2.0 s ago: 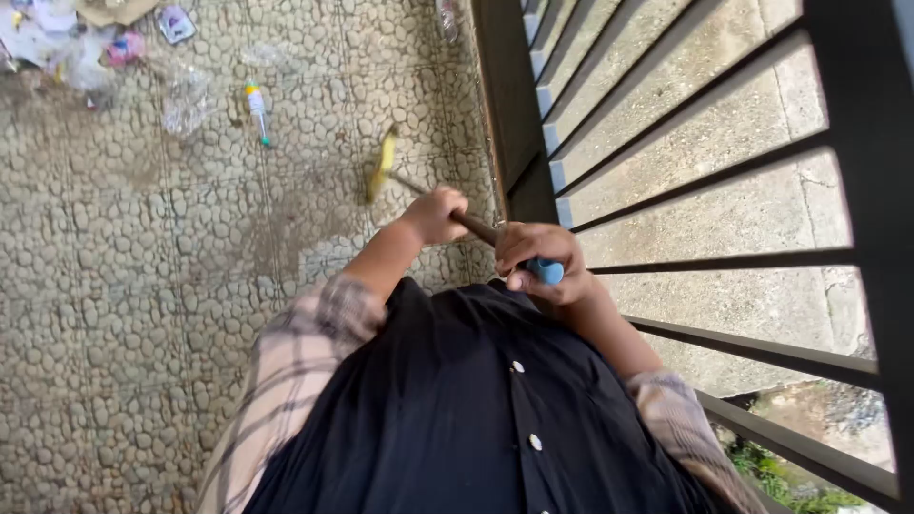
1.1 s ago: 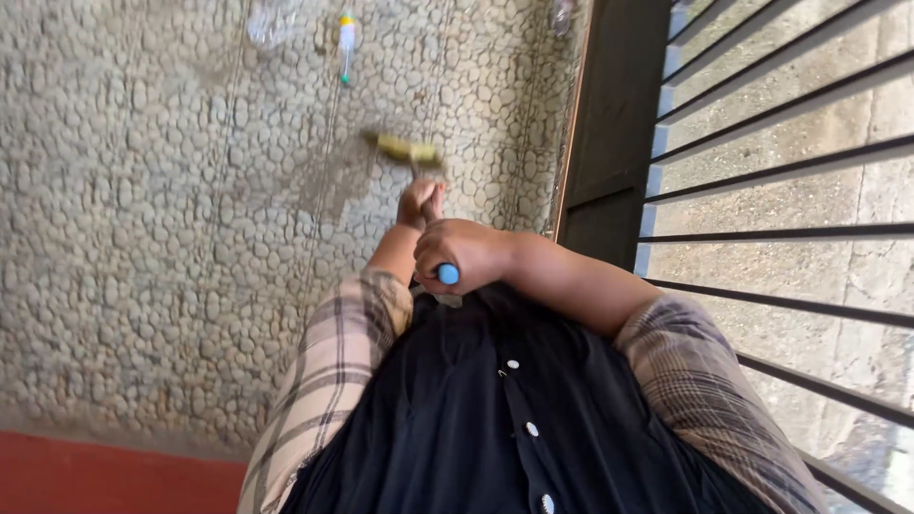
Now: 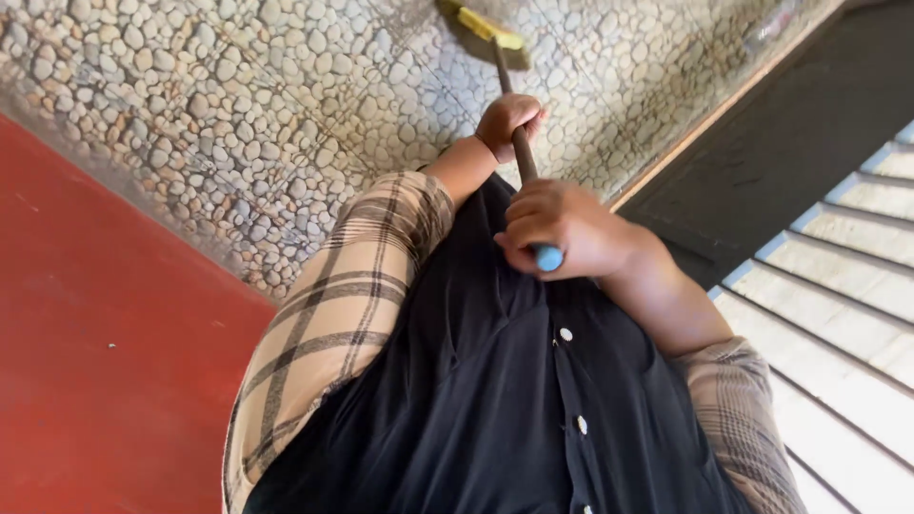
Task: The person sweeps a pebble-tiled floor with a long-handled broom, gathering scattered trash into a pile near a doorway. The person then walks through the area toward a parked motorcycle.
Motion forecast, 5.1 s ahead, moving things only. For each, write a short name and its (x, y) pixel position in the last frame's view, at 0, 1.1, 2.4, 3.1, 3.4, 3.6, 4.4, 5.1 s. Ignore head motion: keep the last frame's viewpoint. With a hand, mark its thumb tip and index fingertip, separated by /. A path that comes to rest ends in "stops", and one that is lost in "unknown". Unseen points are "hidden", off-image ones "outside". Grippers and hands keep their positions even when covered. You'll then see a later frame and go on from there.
long-handled broom with yellow head: (518, 136) (417, 211) (471, 172) (272, 179) (290, 91) (284, 61) (325, 7) (330, 28)
left hand: (542, 113)/(531, 124) (475, 179)/(468, 186) (518, 147)/(501, 151) (340, 183)/(339, 176) (371, 71)/(356, 80) (376, 49)/(374, 63) (403, 33)/(398, 34) (384, 66)/(372, 80)
right hand: (500, 252)/(526, 254) (368, 343)/(397, 338) (418, 311)/(452, 302) (252, 212)/(299, 216) (179, 186)/(213, 177) (143, 170)/(182, 158) (269, 6)/(313, 17) outside

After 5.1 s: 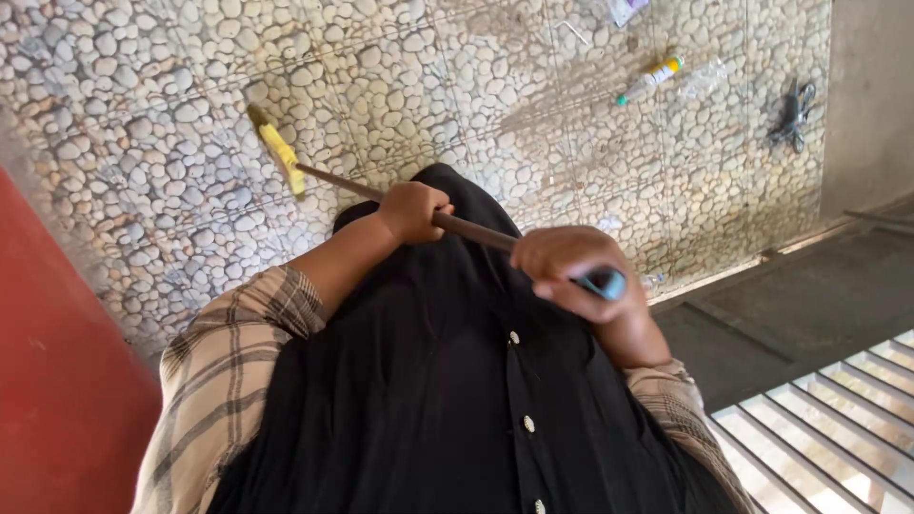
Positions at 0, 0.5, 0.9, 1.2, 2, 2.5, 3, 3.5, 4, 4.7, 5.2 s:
long-handled broom with yellow head: (436, 218) (555, 185) (577, 187) (414, 161) (376, 12) outside outside outside outside outside outside
left hand: (449, 214)/(434, 218) (571, 187)/(557, 194) (579, 193)/(558, 183) (418, 164)/(401, 166) (347, 40)/(404, 20) outside outside outside outside outside outside
right hand: (532, 290)/(563, 300) (524, 273)/(543, 275) (624, 356)/(654, 365) (513, 227)/(537, 241) (226, 60)/(275, 68) outside outside outside outside outside outside

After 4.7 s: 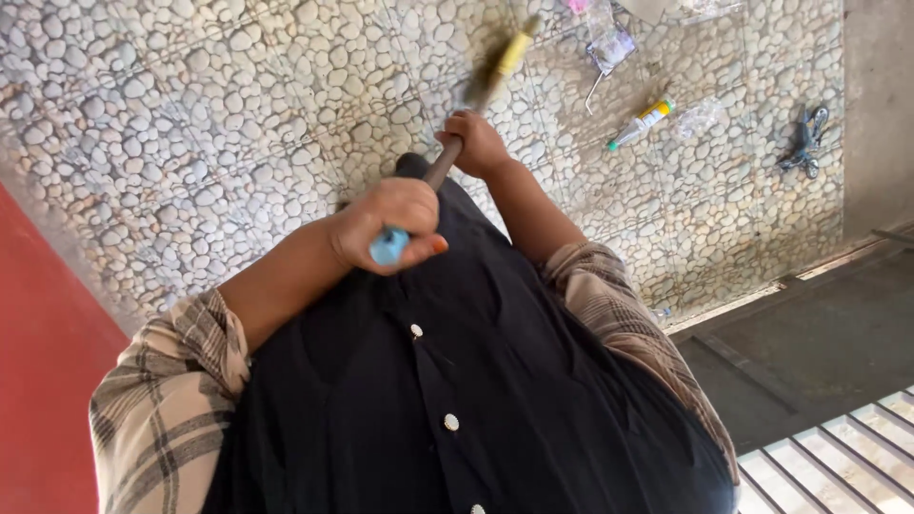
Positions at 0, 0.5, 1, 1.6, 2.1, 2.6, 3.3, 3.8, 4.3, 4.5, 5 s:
long-handled broom with yellow head: (454, 146) (258, 62) (251, 7) outside outside outside outside outside outside outside outside
crumpled clear plastic wrap: (707, 7) (707, 7) (707, 7) (707, 7) (707, 7) (707, 7) outside outside stops
brown cardboard piece: (650, 7) (650, 7) (650, 7) (650, 7) (650, 7) (650, 7) outside outside stops
small purple and white packet: (611, 50) (611, 50) (611, 50) (611, 50) (611, 50) (611, 50) (611, 50) (611, 50) outside (627, 49) (627, 49)
left hand: (443, 238)/(419, 240) (308, 234)/(250, 207) (131, 56)/(95, 60) outside outside outside outside outside outside outside outside
right hand: (436, 134)/(449, 140) (239, 59)/(273, 73) (284, 37)/(288, 34) outside outside outside outside outside outside outside outside

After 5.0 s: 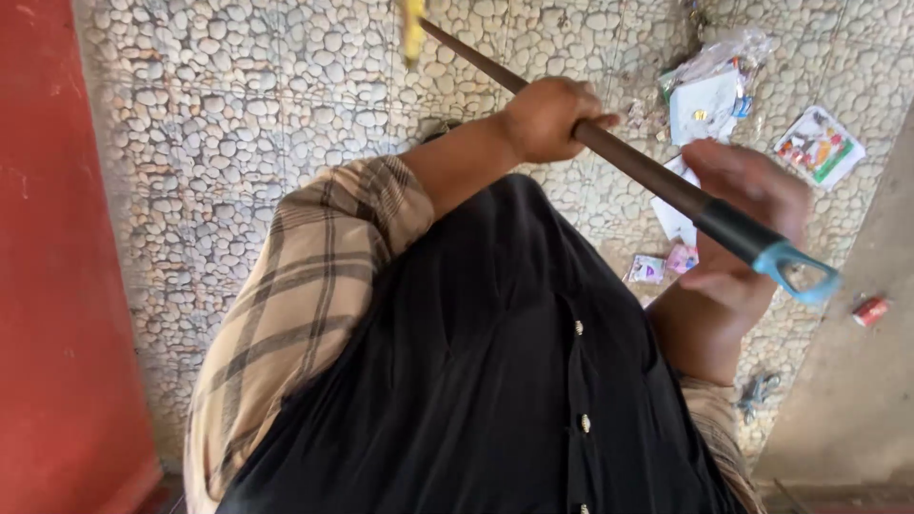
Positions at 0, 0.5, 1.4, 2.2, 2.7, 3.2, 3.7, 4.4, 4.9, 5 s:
long-handled broom with yellow head: (578, 128) (455, 28) (658, 70) (835, 265) (788, 264) (821, 213) (797, 48) outside (867, 162) (844, 178)
small green wrapper: (667, 80) (667, 80) (667, 80) (667, 80) (667, 80) (667, 80) (667, 80) (667, 80) (667, 80) (897, 145)
left hand: (614, 126)/(582, 141) (482, 69)/(466, 71) (626, 129)/(614, 120) (755, 291)/(739, 279) (733, 290)/(722, 275) (742, 241)/(736, 227) (721, 96)/(716, 89) (860, 196)/(842, 186) (783, 204)/(760, 196) (773, 223)/(757, 215)
right hand: (679, 271)/(701, 180) (524, 55)/(526, 62) (781, 139)/(768, 172) outside (855, 301)/(860, 323) outside outside outside outside outside

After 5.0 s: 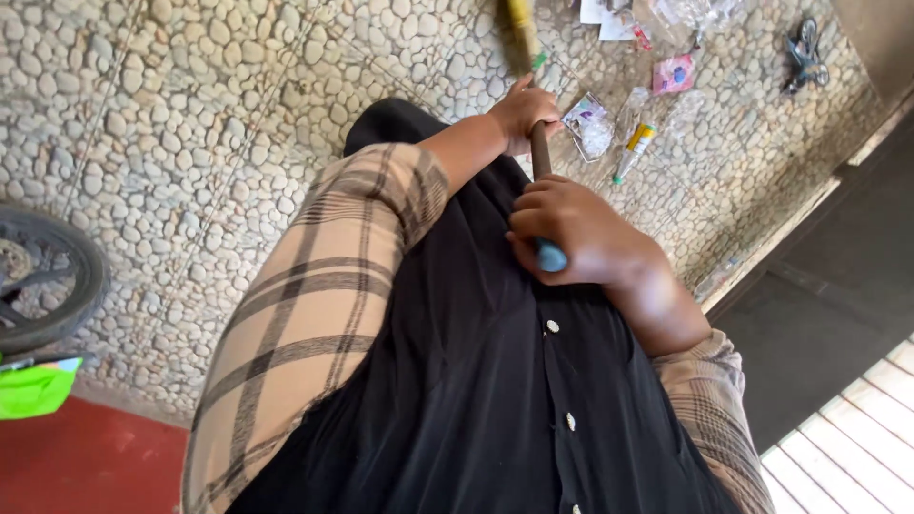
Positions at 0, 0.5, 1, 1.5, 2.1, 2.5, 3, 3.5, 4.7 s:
long-handled broom with yellow head: (537, 131) (461, 178) (423, 107) (316, 97) outside outside outside outside outside
white paper scraps: (610, 17) (610, 17) (610, 17) (610, 17) (610, 17) (610, 17) (610, 17) outside outside
small green wrapper: (538, 61) (644, 67) stops
left hand: (563, 130)/(548, 131) (501, 167)/(482, 169) (477, 95)/(465, 108) (405, 93)/(388, 93) outside outside (545, 11)/outside outside outside
right hand: (517, 264)/(531, 252) (614, 320)/(629, 315) (415, 212)/(443, 211) (337, 257)/(353, 222) outside outside outside outside outside

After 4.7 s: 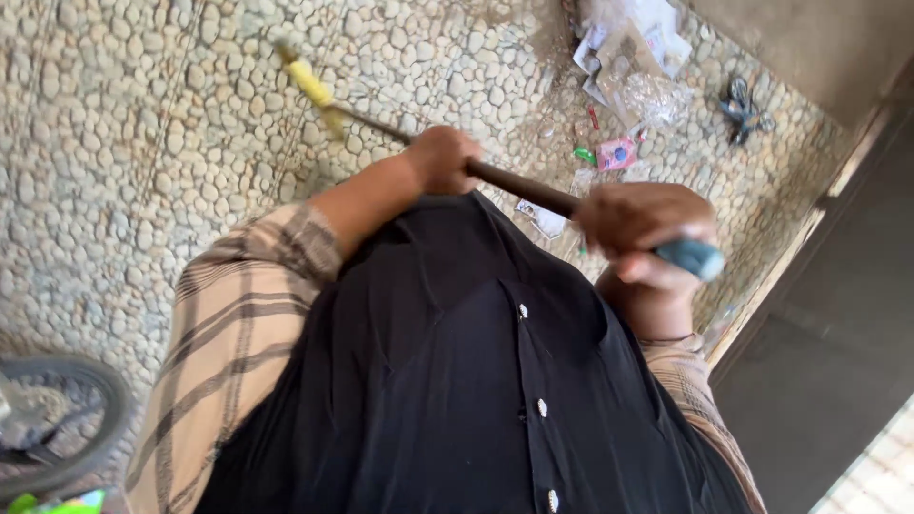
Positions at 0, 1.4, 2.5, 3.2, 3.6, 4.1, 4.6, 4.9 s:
long-handled broom with yellow head: (464, 164) outside outside (564, 60) (602, 197) (611, 142) (568, 125) (549, 227)
left hand: (478, 182)/(469, 171) (380, 35)/(361, 32) (479, 46)/(481, 40) (582, 117)/(561, 101) (583, 220)/(577, 213) (597, 184)/(584, 170) (557, 156)/(551, 148) (559, 241)/(539, 233)
right hand: (601, 284)/(613, 273) outside outside (526, 136)/(559, 143) (616, 259)/(652, 260) (575, 204)/(581, 214) (522, 181)/(533, 197) (520, 287)/(528, 298)

